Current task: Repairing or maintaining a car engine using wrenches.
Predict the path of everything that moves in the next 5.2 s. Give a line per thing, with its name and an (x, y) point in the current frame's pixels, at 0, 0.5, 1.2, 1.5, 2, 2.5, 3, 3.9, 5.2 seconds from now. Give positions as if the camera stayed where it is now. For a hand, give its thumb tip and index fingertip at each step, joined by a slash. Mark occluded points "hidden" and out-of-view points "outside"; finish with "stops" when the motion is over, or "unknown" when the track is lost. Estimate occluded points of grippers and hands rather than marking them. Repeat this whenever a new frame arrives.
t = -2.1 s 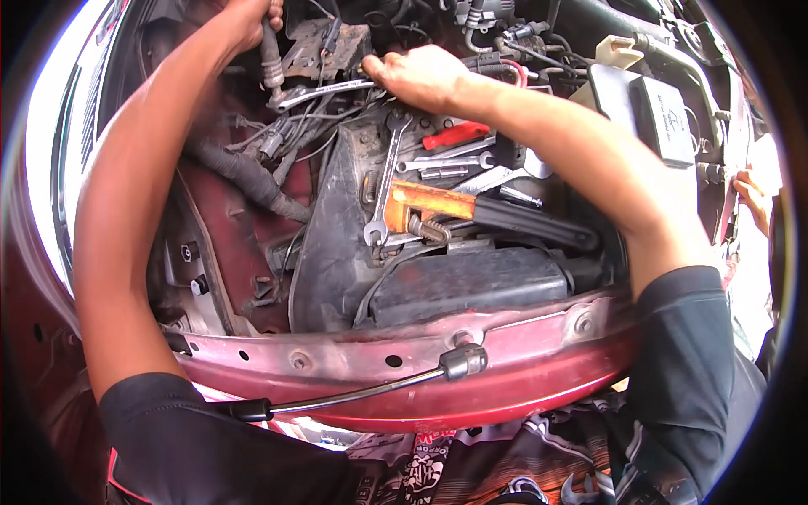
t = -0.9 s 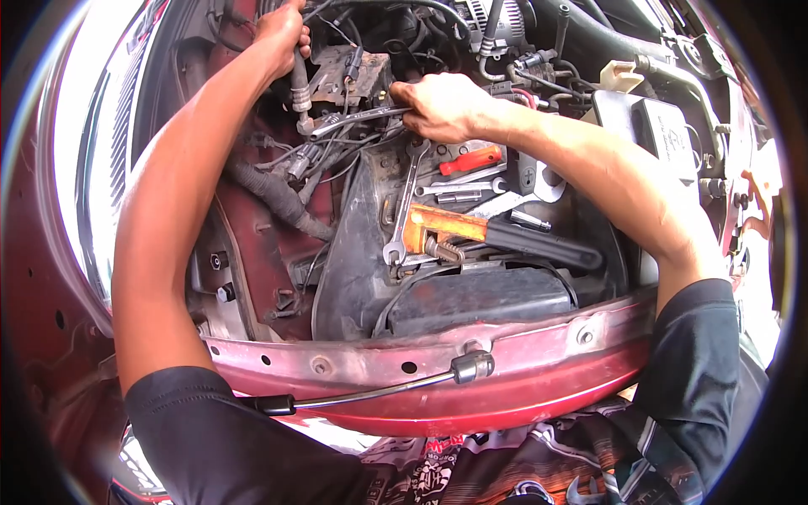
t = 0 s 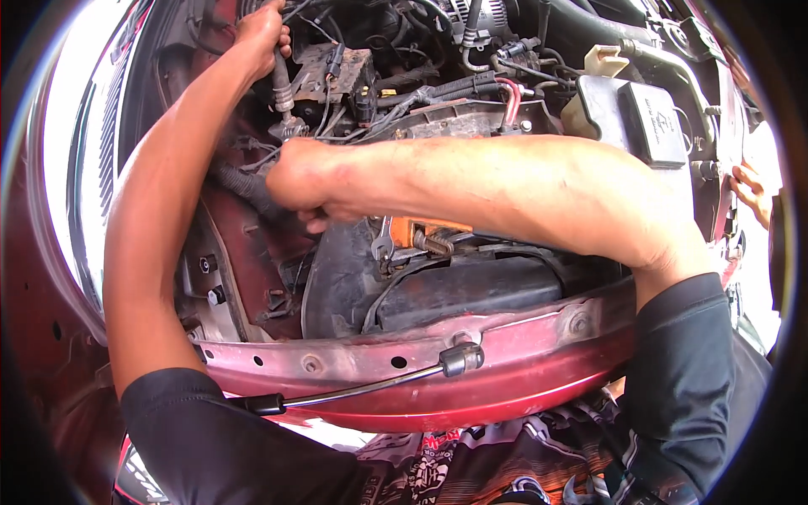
silver combination wrench: (289, 136) (342, 107) (342, 113) (325, 139) (302, 143) (342, 105) (345, 107) (324, 136) (289, 142)
left hand: (281, 3)/(287, 13) (275, 6)/(281, 14) (273, 0)/(281, 9) (280, 4)/(282, 14) (281, 5)/(285, 14) (277, 10)/(282, 20) (259, 21)/(265, 31) (264, 8)/(272, 17) (272, 8)/(280, 18)
right hand: (280, 185)/(286, 206) (395, 96)/(385, 86) (380, 115)/(381, 101) (338, 157)/(366, 146) (300, 182)/(300, 190) (390, 87)/(378, 78) (381, 109)/(387, 98) (353, 150)/(357, 144) (283, 171)/(291, 189)

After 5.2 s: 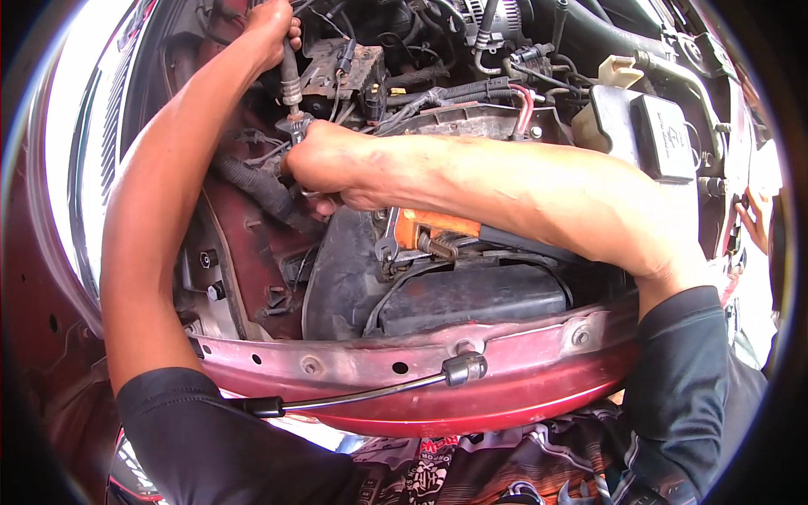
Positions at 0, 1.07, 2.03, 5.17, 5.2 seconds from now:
silver combination wrench: (298, 136) (346, 124) (347, 112) (337, 133) (329, 136)
right hand: (291, 166)/(298, 185) (367, 140)/(388, 131) (399, 113)/(386, 98) (342, 142)/(364, 163) (337, 145)/(355, 166)

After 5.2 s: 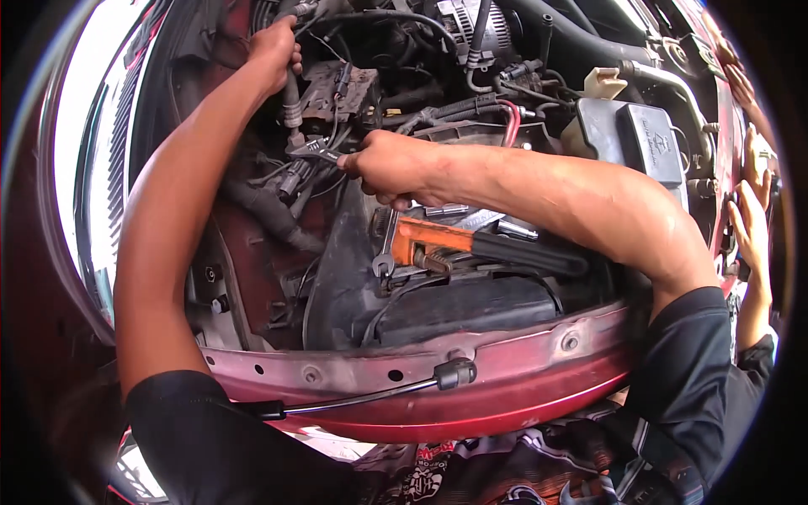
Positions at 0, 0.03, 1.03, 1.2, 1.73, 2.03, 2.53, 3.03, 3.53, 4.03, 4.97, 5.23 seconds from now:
silver combination wrench: (331, 157) (323, 160) (291, 157) (295, 163) (343, 128) (355, 132) (318, 163) (297, 163) (341, 134) (330, 154) (300, 164) (326, 160)
left hand: (292, 18)/(294, 31) (290, 19)/(292, 31) (277, 31)/(284, 44) (284, 25)/(290, 38) (295, 9)/(301, 21) (274, 32)/(282, 42) (280, 24)/(287, 33) (273, 32)/(280, 43) (284, 14)/(290, 24) (281, 18)/(289, 28) (279, 25)/(288, 32) (276, 29)/(284, 37)
right hand: (336, 166)/(357, 185) (331, 168)/(348, 188) (279, 184)/(275, 194) (290, 185)/(287, 193) (382, 129)/(371, 122) (398, 130)/(379, 121) (319, 184)/(341, 194) (298, 192)/(307, 205) (388, 129)/(374, 117) (347, 162)/(379, 154) (292, 189)/(297, 204) (354, 187)/(357, 175)

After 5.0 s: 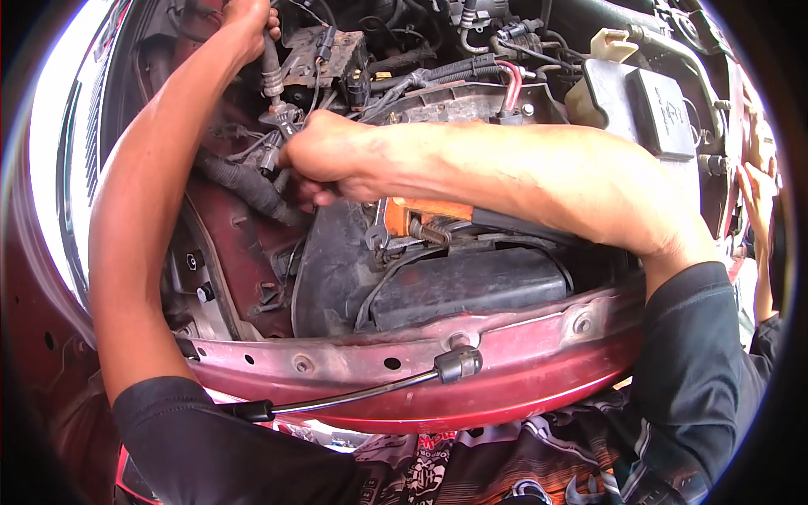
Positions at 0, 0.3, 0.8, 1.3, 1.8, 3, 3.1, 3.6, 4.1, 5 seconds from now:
silver combination wrench: (288, 130) (317, 125) (349, 88) (327, 114) (340, 92) (314, 116) (309, 118) (332, 101) (345, 84) (328, 123)
left hand: outside outside/(270, 2) outside/(256, 5) outside outside outside outside outside outside/(260, 8) outside
right hand: (280, 157)/(286, 174) (348, 152)/(352, 140) (405, 77)/(378, 68) (337, 114)/(370, 113) (355, 96)/(384, 76) (357, 146)/(353, 130) (352, 155)/(351, 145) (367, 109)/(372, 102) (380, 79)/(374, 68) (322, 141)/(361, 146)

